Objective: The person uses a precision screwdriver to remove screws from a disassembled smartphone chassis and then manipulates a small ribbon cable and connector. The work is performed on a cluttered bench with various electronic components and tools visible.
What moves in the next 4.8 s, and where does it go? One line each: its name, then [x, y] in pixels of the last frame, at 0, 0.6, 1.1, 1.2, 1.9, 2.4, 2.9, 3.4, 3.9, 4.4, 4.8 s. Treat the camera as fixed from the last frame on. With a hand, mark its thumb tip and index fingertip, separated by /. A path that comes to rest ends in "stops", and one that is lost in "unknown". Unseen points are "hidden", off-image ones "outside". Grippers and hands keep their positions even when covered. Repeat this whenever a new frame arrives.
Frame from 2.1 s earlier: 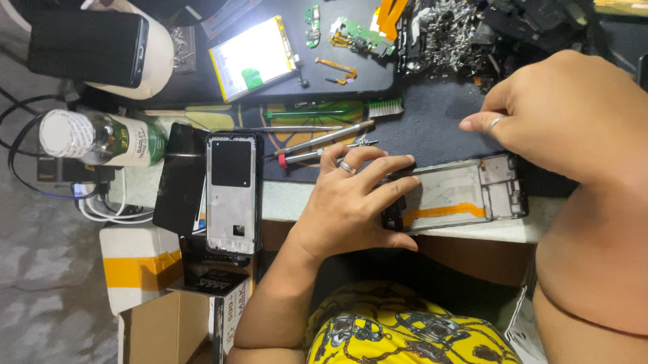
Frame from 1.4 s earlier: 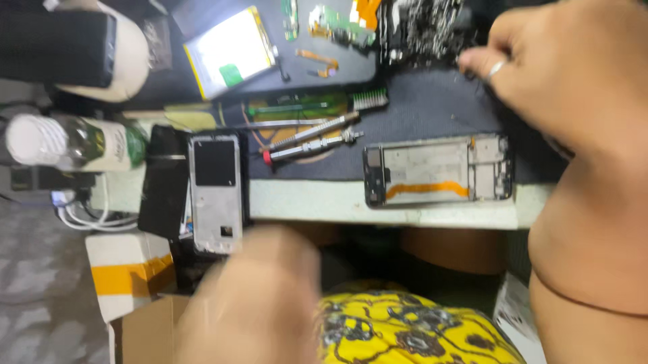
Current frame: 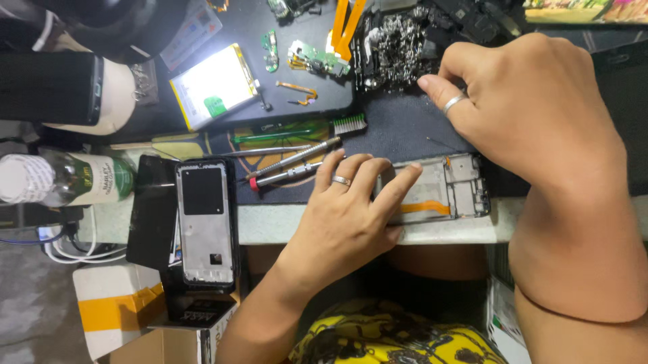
smartphone chassis with orange ribbon cable: [429, 189] [369, 108] [363, 112] [363, 113] [358, 129] [354, 144] [353, 146] [345, 145] [346, 137] [374, 116] [444, 22]
left hand: [395, 230]/[414, 168] [354, 137]/[358, 124] [351, 141]/[359, 133] [351, 139]/[357, 132] [357, 142]/[359, 131] [344, 141]/[338, 136] [338, 135]/[329, 133] [328, 145]/[321, 136] [307, 134]/[289, 132] [247, 155]/[225, 152] [216, 155]/[196, 155]
right hand: [424, 84]/[460, 84] [404, 113]/[391, 54] [405, 96]/[400, 76] [404, 97]/[399, 77] [380, 130]/[373, 110] [376, 141]/[362, 125] [380, 140]/[359, 127] [376, 127]/[365, 113] [391, 111]/[382, 98] [419, 91]/[418, 69] [519, 11]/outside

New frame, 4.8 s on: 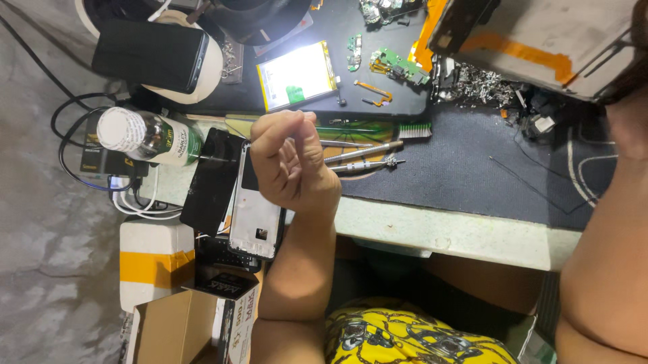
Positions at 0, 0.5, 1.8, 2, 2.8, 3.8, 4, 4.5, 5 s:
smartphone chassis with orange ribbon cable: [537, 42] [524, 55] [476, 141] [482, 158] [468, 173] [464, 169] [464, 169] [467, 172] [472, 177]
silver metal precision knife: [357, 154] [357, 154] [327, 120] [318, 162] [395, 213] [425, 235] [425, 234] [420, 228] [423, 229]
left hand: [308, 122]/[294, 118] [298, 162]/[306, 144] [316, 150]/[309, 136] [335, 177]/[336, 164] [451, 196]/[444, 174] [472, 199]/[463, 183] stops
right hand: [618, 42]/[609, 28] [616, 43]/[611, 32] [498, 124]/[497, 110] [509, 157]/[508, 139] [486, 177]/[474, 166] [484, 174]/[469, 167] [484, 174]/[468, 167] [483, 178]/[469, 170] [487, 185]/[470, 174]

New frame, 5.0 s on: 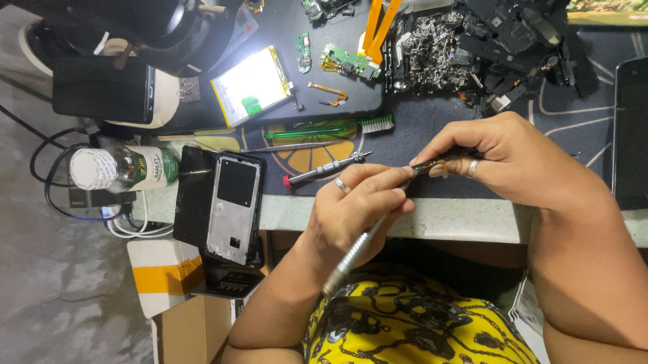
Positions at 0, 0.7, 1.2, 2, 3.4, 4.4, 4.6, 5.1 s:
silver metal precision knife: [367, 237] [374, 248] [391, 252] [396, 250] [396, 254] stops
left hand: [413, 199]/[399, 192] [416, 207]/[394, 201] [413, 209]/[416, 199] [434, 203]/[416, 198] [430, 200]/[412, 208] [429, 198]/[411, 204] stops

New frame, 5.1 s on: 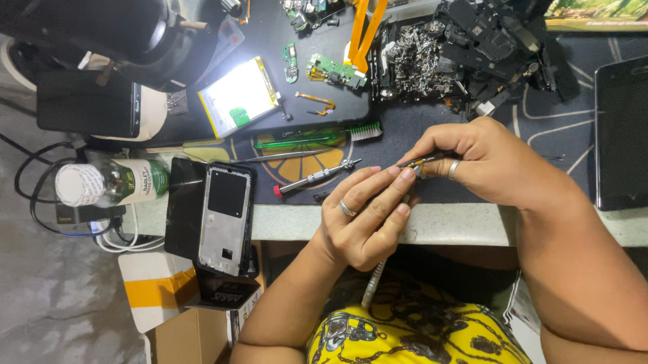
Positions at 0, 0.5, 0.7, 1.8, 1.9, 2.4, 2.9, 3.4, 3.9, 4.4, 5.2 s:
smartphone chassis with orange ribbon cable: [408, 166] [409, 167] [409, 166] [409, 173] [408, 173] [414, 175] [404, 181] [405, 180] [406, 177] [395, 185] [397, 181]
silver metal precision knife: [384, 259] [381, 259] [381, 258] [388, 258] [389, 254] [387, 256] [392, 270] [385, 262] [384, 254] [390, 270] [386, 258]
left hand: [413, 200]/[399, 206] [404, 205]/[397, 206] [406, 204]/[395, 207] [418, 201]/[401, 207] [420, 199]/[403, 206] [418, 202]/[407, 206] [416, 208]/[401, 215] [413, 205]/[399, 213] [414, 202]/[400, 210] [411, 217]/[402, 214] [417, 203]/[405, 206]
right hand: [422, 173]/[410, 166] [422, 174]/[408, 167] [420, 172]/[409, 167] [428, 180]/[409, 171] [431, 179]/[409, 173] [433, 186]/[412, 177] [423, 184]/[408, 176] [427, 189]/[408, 179] [421, 188]/[410, 181] [425, 187]/[410, 174] [428, 185]/[414, 173]

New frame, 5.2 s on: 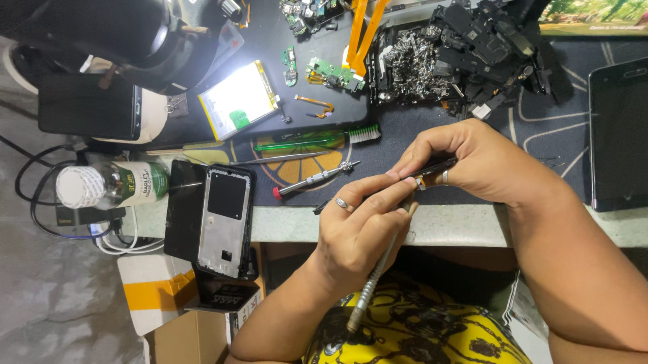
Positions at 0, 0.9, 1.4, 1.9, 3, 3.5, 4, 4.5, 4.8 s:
smartphone chassis with orange ribbon cable: [393, 184] [394, 176] [386, 181] [383, 180] [383, 183] [393, 170] [382, 180] [393, 173] [389, 183]
silver metal precision knife: [383, 260] [383, 256] [387, 263] [385, 255] [389, 262] [380, 250] [378, 260] [374, 263] [354, 253]
left hand: [413, 206]/[401, 208] [407, 204]/[402, 205] [408, 201]/[394, 208] [405, 198]/[398, 204] [409, 198]/[389, 216] [402, 195]/[396, 202] [401, 195]/[390, 208] [394, 203]/[385, 212] [377, 203]/[364, 212]
right hand: [424, 187]/[410, 176] [415, 176]/[412, 170] [421, 173]/[407, 166] [424, 172]/[408, 166] [427, 171]/[408, 166] [418, 171]/[407, 167] [427, 175]/[408, 166] [411, 174]/[404, 166] [415, 173]/[406, 168]

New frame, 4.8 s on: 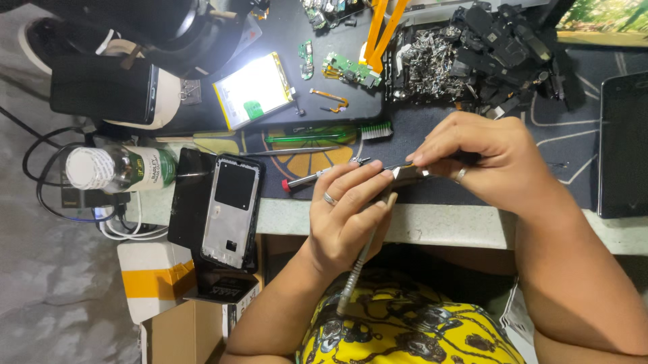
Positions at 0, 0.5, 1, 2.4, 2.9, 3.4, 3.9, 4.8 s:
smartphone chassis with orange ribbon cable: [405, 175] [417, 161] [420, 159] [408, 154] [408, 155] [405, 156] stops
silver metal precision knife: [369, 243] [385, 241] [383, 230] [357, 219] [357, 218] [359, 218] [360, 221] [363, 243]
left hand: [392, 194]/[381, 202] [409, 184]/[401, 192] [411, 177]/[399, 184] [397, 179]/[391, 176] [397, 182]/[392, 176] [399, 182]/[395, 176] [401, 180]/[393, 177] [397, 193]/[394, 187]
right hand: [429, 168]/[423, 161] [438, 167]/[434, 161] [438, 165]/[441, 158] [421, 160]/[427, 139] [419, 163]/[426, 140] [413, 162]/[425, 142] [413, 160]/[426, 144] [421, 155]/[429, 145]

